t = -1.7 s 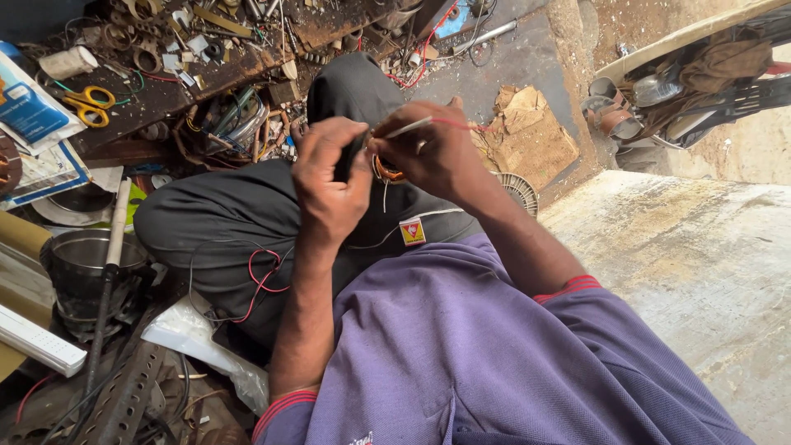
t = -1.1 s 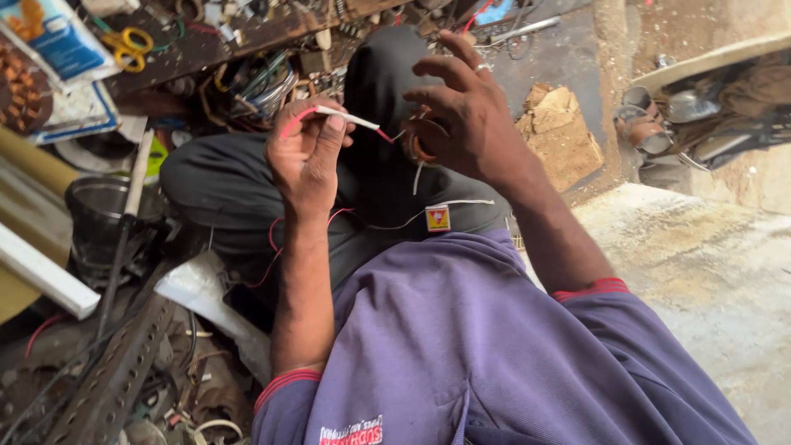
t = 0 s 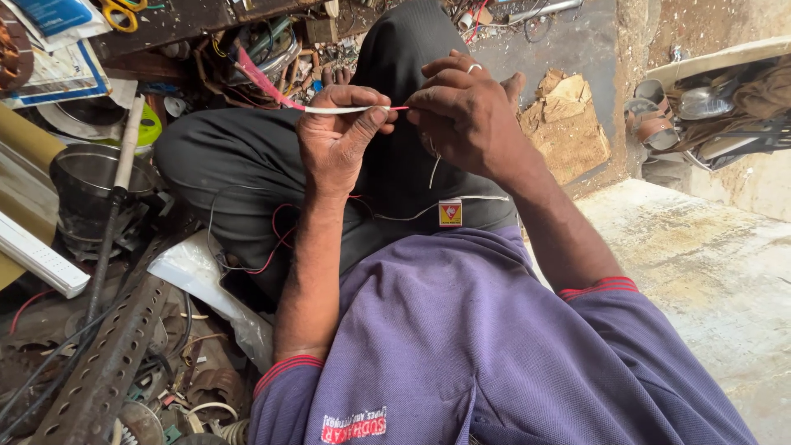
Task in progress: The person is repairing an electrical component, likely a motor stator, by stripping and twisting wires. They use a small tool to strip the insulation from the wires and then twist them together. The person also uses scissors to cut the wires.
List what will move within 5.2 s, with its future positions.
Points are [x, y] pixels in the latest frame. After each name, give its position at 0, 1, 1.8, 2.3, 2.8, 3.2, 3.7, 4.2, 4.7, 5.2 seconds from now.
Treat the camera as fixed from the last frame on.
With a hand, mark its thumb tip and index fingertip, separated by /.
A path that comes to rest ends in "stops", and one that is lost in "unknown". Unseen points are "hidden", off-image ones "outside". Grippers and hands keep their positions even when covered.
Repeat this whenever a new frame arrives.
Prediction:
short red lead wire with white sleeve: [340, 110] [403, 113] [405, 112] [406, 114] [408, 114] [405, 110] [386, 110] [387, 111] [412, 107] [412, 106]
left hand: [379, 111]/[372, 99] [403, 113]/[395, 96] [408, 112]/[402, 97] [409, 108]/[404, 100] [403, 111]/[403, 102] [402, 110]/[405, 101] [393, 116]/[391, 105] [402, 115]/[397, 106] [411, 108]/[408, 95] [414, 103]/[409, 96]
right hand: [409, 120]/[408, 101] [416, 115]/[415, 95] [418, 120]/[419, 101] [421, 114]/[425, 104] [421, 117]/[426, 103] [424, 108]/[433, 96] [423, 108]/[429, 95] [423, 116]/[427, 101] [431, 115]/[435, 97] [421, 111]/[426, 97]

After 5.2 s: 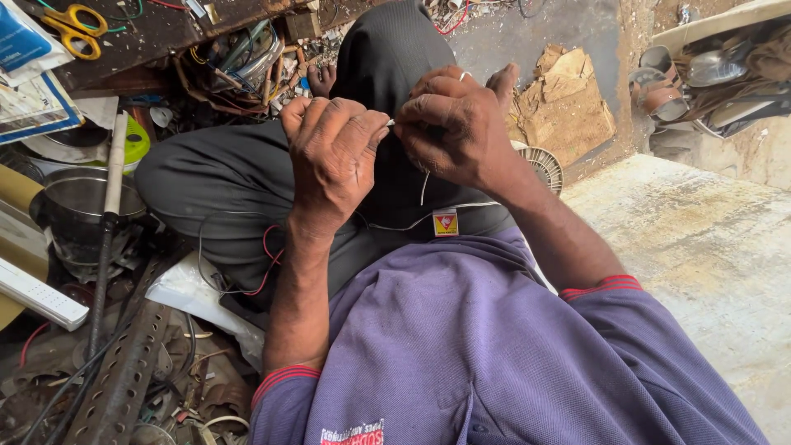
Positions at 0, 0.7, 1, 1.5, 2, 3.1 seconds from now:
short red lead wire with white sleeve: [391, 122] [365, 133] [354, 138] [295, 130] [324, 133] [362, 121]
left hand: [389, 126]/[383, 118] [396, 123]/[392, 119] [349, 138]/[342, 116] [282, 128]/[271, 119] [286, 130]/[279, 130] [424, 198]/[413, 188]
right hand: [398, 133]/[402, 119] [399, 134]/[404, 121] [411, 138]/[408, 105] [307, 145]/[309, 139] [337, 145]/[334, 139] [476, 89]/[460, 99]

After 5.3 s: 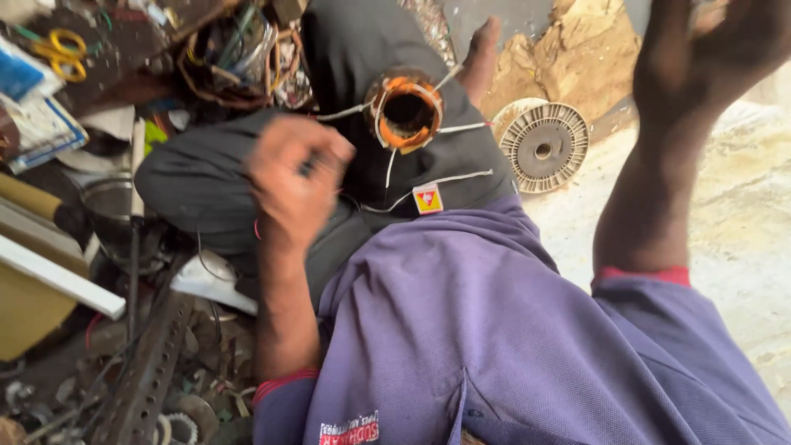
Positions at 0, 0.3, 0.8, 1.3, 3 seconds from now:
left hand: [362, 146]/[346, 146] [386, 205]/[373, 209] [304, 296]/[287, 286] [316, 193]/[302, 170] outside
right hand: [625, 13]/outside [486, 117]/[491, 107] [486, 108]/[491, 97] [464, 210]/[467, 194] outside

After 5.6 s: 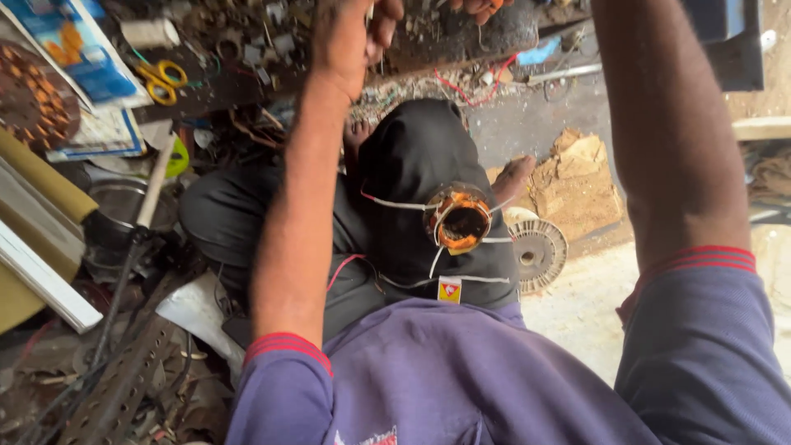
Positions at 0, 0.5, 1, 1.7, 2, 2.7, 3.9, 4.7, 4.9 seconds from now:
orange-handled scissors: hidden hidden [468, 1] [439, 7] [451, 28] hidden [501, 163] hidden hidden
short white insulation sleeve: hidden hidden hidden outside hidden hidden hidden [479, 340] [488, 330]

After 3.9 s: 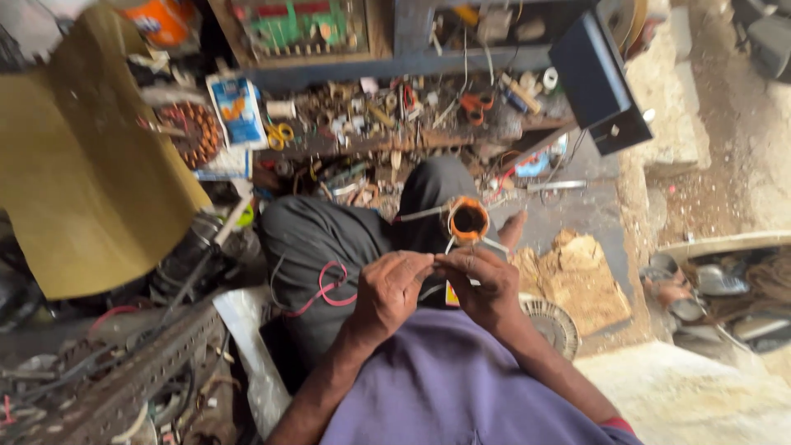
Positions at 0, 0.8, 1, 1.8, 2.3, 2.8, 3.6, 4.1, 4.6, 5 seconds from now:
long red wire: [330, 288] [330, 288] [330, 288] [330, 288] [330, 288] [330, 288] [330, 288] [330, 288] [326, 276] [335, 252]
short white insulation sleeve: hidden [469, 264] [477, 265] [402, 254] hidden hidden [479, 231] [482, 279] stops
short white insulation sleeve: hidden hidden [457, 267] hidden hidden hidden [447, 238] [467, 299] stops
left hand: [427, 266]/[429, 255] [454, 257]/[447, 254] [457, 262]/[450, 259] [399, 233]/[404, 214] [443, 212]/[449, 202] [501, 204]/[504, 189] [454, 248]/[464, 240] [350, 235]/[349, 228] [389, 266]/[388, 271] [369, 261]/[367, 250]
right hand: [443, 268]/[440, 255] [462, 281]/[462, 261] [466, 269]/[466, 261] [526, 211]/[522, 202] [530, 181]/[524, 180] [558, 215]/[556, 211] [467, 253]/[467, 255] [483, 297]/[483, 294] [474, 301]/[474, 294] [478, 292]/[478, 275]

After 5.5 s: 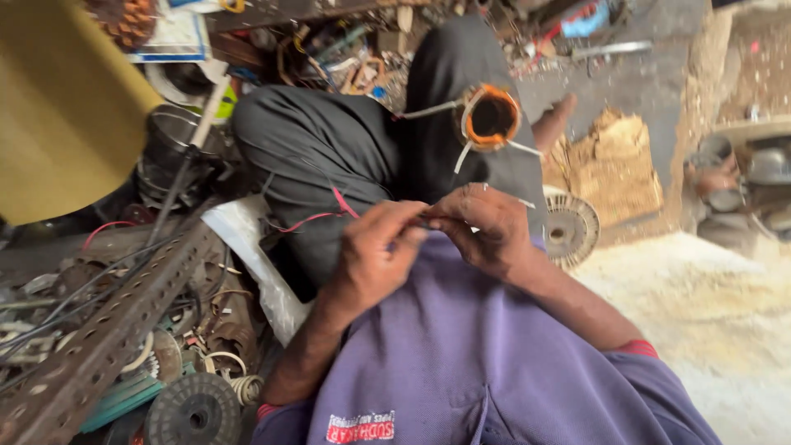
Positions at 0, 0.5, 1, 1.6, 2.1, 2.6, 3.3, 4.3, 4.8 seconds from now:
long red wire: [342, 206] [376, 219] [372, 208] [355, 202] [318, 249] [309, 227] stops
thin dark grey wire: [266, 198] [266, 198] hidden hidden [439, 190] [432, 233] [440, 233] [536, 115] [552, 115]
left hand: [420, 227]/[418, 208] [352, 200]/[350, 199] [330, 205]/[331, 204] [316, 217]/[314, 210] [316, 255]/[318, 242] [424, 234]/[428, 209] [438, 235]/[435, 222] [536, 104]/[538, 94] [564, 112]/[565, 104]
right hand: [432, 218]/[434, 205] [430, 264]/[418, 250] [425, 282]/[412, 269] [390, 215]/[381, 206] [455, 188]/[458, 174] [441, 239]/[436, 227] [449, 236]/[454, 232] [579, 110]/[571, 109] [583, 112]/[580, 111]

